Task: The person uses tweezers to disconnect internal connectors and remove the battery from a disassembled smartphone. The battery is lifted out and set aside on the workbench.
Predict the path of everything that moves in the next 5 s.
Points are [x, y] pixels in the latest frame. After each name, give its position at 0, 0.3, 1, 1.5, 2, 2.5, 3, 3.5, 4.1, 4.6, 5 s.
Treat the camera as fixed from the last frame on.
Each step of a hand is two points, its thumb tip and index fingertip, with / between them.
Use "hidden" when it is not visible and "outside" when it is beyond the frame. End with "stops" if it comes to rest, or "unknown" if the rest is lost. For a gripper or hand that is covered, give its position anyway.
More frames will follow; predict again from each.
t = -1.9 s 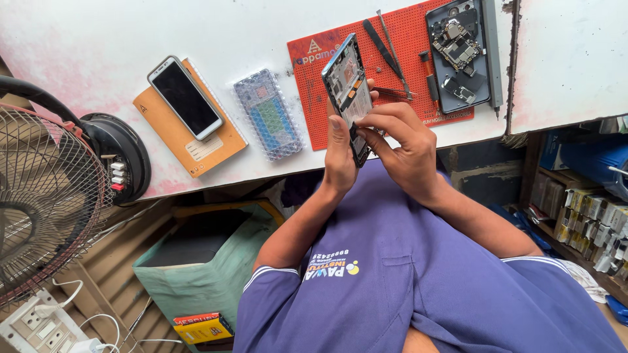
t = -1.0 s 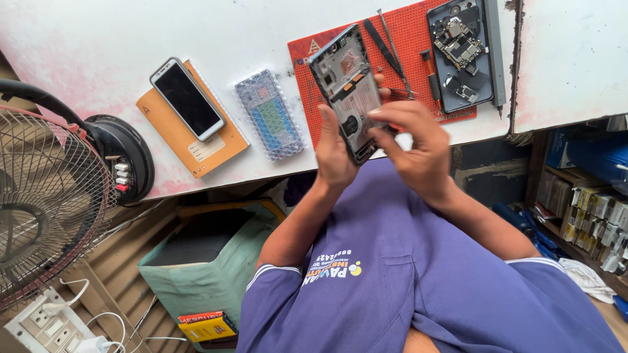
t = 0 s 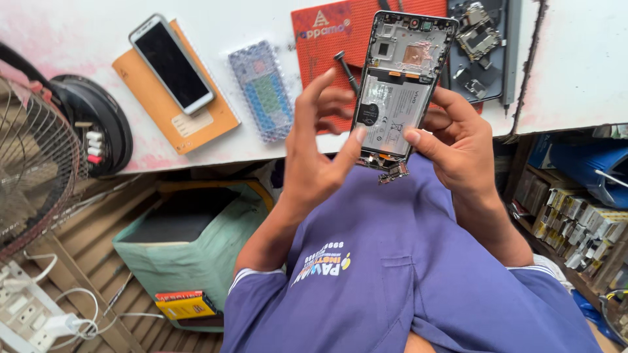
opened smartphone frame: [400, 90] [396, 89] [392, 83] [393, 81] [389, 81] [389, 85] [380, 89] [379, 90] [361, 86] [365, 77] [366, 78]
gray phone battery: [394, 116] [387, 115] [383, 107] [384, 106] [380, 105] [379, 105] [374, 113] [376, 112] [364, 105] [370, 98] [370, 99]
left hand: [356, 135]/[327, 78] [367, 133]/[353, 97] [371, 129]/[355, 108] [354, 111]/[348, 104] [330, 99]/[332, 98] [363, 107]/[344, 85] [340, 91]/[339, 95] [322, 94]/[329, 83] [338, 100]/[356, 81] [353, 107]/[364, 87] [352, 107]/[365, 85]
right hand: [411, 133]/[418, 86] [403, 135]/[414, 90] [394, 130]/[409, 84] [395, 126]/[408, 82] [396, 122]/[405, 79] [392, 126]/[407, 84] [394, 126]/[397, 84] [404, 123]/[405, 77] [398, 117]/[401, 85] [397, 118]/[400, 104] [401, 116]/[403, 106]

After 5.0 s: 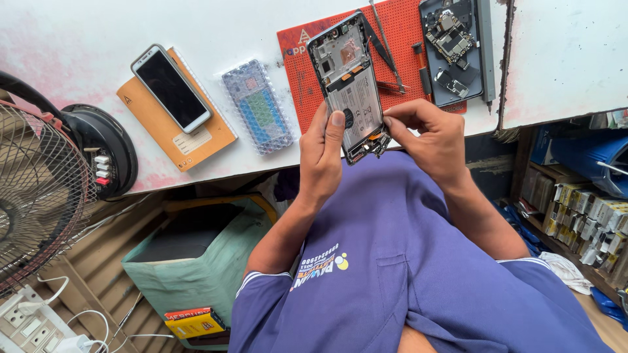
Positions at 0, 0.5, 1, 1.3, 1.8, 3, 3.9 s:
left hand: [337, 114]/[348, 93] [350, 129]/[349, 105] [363, 135]/[354, 106] [350, 129]/[352, 107] [343, 121]/[344, 98] [350, 119]/[352, 105] [336, 108]/[353, 93]
right hand: [386, 120]/[388, 110] [380, 122]/[387, 108] [383, 114]/[389, 110] [398, 110]/[403, 106] [380, 104]/[386, 92] [379, 82]/[389, 80] [382, 80]/[377, 73]

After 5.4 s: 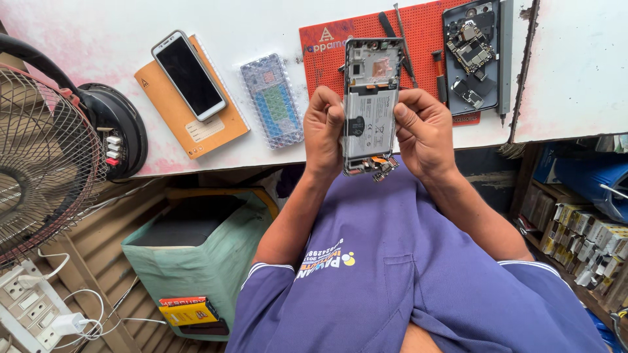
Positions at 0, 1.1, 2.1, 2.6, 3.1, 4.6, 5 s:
opened smartphone frame: [372, 104] [353, 149] [350, 154] [358, 154] [358, 159] [354, 179] [357, 179]
gray phone battery: [371, 124] [360, 162] [359, 165] [366, 167] [363, 172] [360, 187] [363, 188]
left hand: [335, 110]/[338, 110] [353, 183]/[335, 104] [355, 188]/[331, 112] [365, 181]/[346, 103] [365, 191]/[348, 111] [363, 199]/[353, 124] [367, 199]/[357, 122]
right hand: [400, 106]/[395, 98] [370, 187]/[365, 165] [370, 186]/[365, 170] [380, 193]/[379, 183] [370, 207]/[377, 198] [374, 215]/[371, 209] [377, 216]/[374, 210]

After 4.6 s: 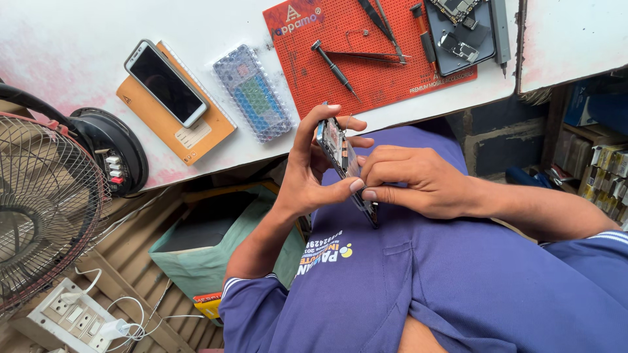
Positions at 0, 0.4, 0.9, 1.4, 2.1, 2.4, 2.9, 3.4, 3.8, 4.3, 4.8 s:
opened smartphone frame: [344, 165] [348, 164] [351, 165] [354, 164] [317, 136] [310, 122] [289, 117] [282, 115] [274, 117] [277, 119] [291, 109]
gray phone battery: [354, 172] [358, 172] [361, 171] [364, 168] [431, 67] [416, 34] outside outside outside outside [312, 3]
clear plastic adhesive film: hidden hidden hidden hidden [324, 145] [315, 134] [296, 128] [291, 127] [282, 128] [286, 131] [300, 124]
left hand: [358, 184]/[335, 107] [362, 184]/[338, 104] [364, 183]/[345, 102] [367, 182]/[351, 101] [304, 130]/[293, 58] [282, 99]/[318, 66] [241, 95]/[276, 49] [230, 96]/[263, 46] [223, 102]/[252, 53] [222, 104]/[255, 50] [241, 98]/[277, 50]
right hand: [371, 200]/[368, 193] [375, 200]/[372, 193] [380, 198]/[377, 193] [384, 195]/[382, 191] [453, 98]/[435, 79] [424, 61]/[413, 41] outside [369, 8]/[362, 12] [334, 1]/outside [332, 5]/outside [338, 99]/[347, 92]

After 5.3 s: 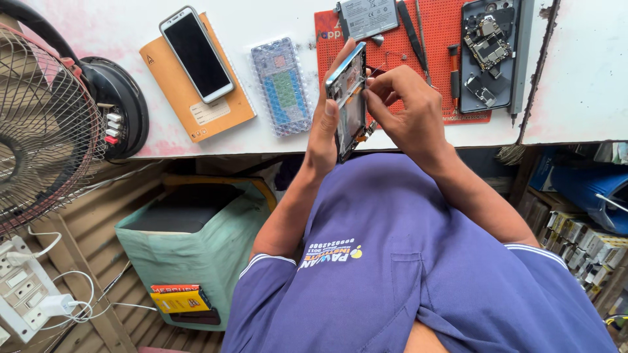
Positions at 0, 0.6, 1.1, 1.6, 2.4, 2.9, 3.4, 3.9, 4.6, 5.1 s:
opened smartphone frame: [349, 101] [349, 107] [348, 105] [353, 101] [332, 88] [347, 95] [348, 98] [361, 104] [367, 133] [363, 137]
clear plastic adhesive film: [352, 117] [352, 122] [352, 120] [358, 114] [339, 107] [354, 112] [355, 114] [363, 126] [362, 146] [368, 167]
left hand: [328, 103]/[344, 55] [313, 94]/[342, 48] [304, 85]/[341, 45] [335, 109]/[346, 55] [287, 68]/[323, 24] [303, 67]/[345, 32] [306, 67]/[347, 40] [329, 83]/[360, 51] [338, 103]/[374, 77] [330, 103]/[367, 83]
right hand: [364, 93]/[372, 86] [366, 102]/[373, 99] [368, 100]/[376, 100] [368, 89]/[374, 81] [351, 126]/[356, 118] [373, 110]/[383, 83] [372, 106]/[367, 94] [361, 112]/[364, 102] [370, 154]/[364, 143] [393, 181]/[379, 174]

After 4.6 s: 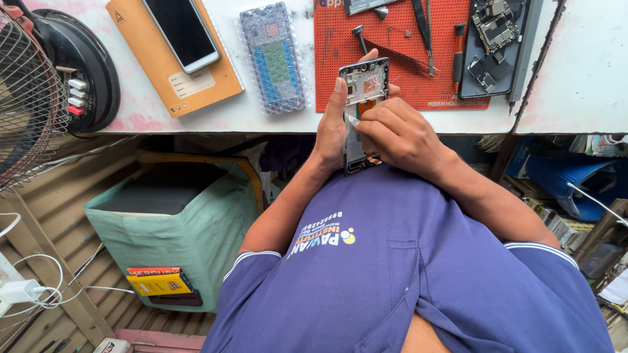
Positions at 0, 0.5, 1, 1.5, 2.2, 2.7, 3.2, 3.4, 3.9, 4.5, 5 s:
opened smartphone frame: [364, 114] [359, 118] [365, 114] [368, 125] [363, 126] [365, 121] [372, 127] [375, 128] [376, 124] [351, 110] [317, 70]
clear plastic adhesive film: [358, 127] [363, 151] [366, 144] [369, 166] [388, 179] [391, 183] [400, 197] [401, 193] [404, 179] [462, 198] [504, 129]
left hand: [335, 79]/[374, 54] [327, 79]/[365, 59] [364, 88]/[380, 67] [364, 97]/[379, 65] [365, 105]/[373, 72] [367, 95]/[375, 60] [385, 109]/[374, 62] [393, 113]/[377, 62] [390, 100]/[376, 56] [356, 85]/[340, 46] [291, 34]/[321, 24]
right hand: [366, 136]/[360, 124] [388, 166]/[375, 158] [366, 168]/[371, 120] [385, 181]/[375, 169] [409, 206]/[396, 187] [390, 188]/[387, 182] [395, 202]/[394, 197] [395, 197]/[395, 193] [395, 181]/[397, 184] [455, 196]/[452, 194] [491, 122]/[499, 115]

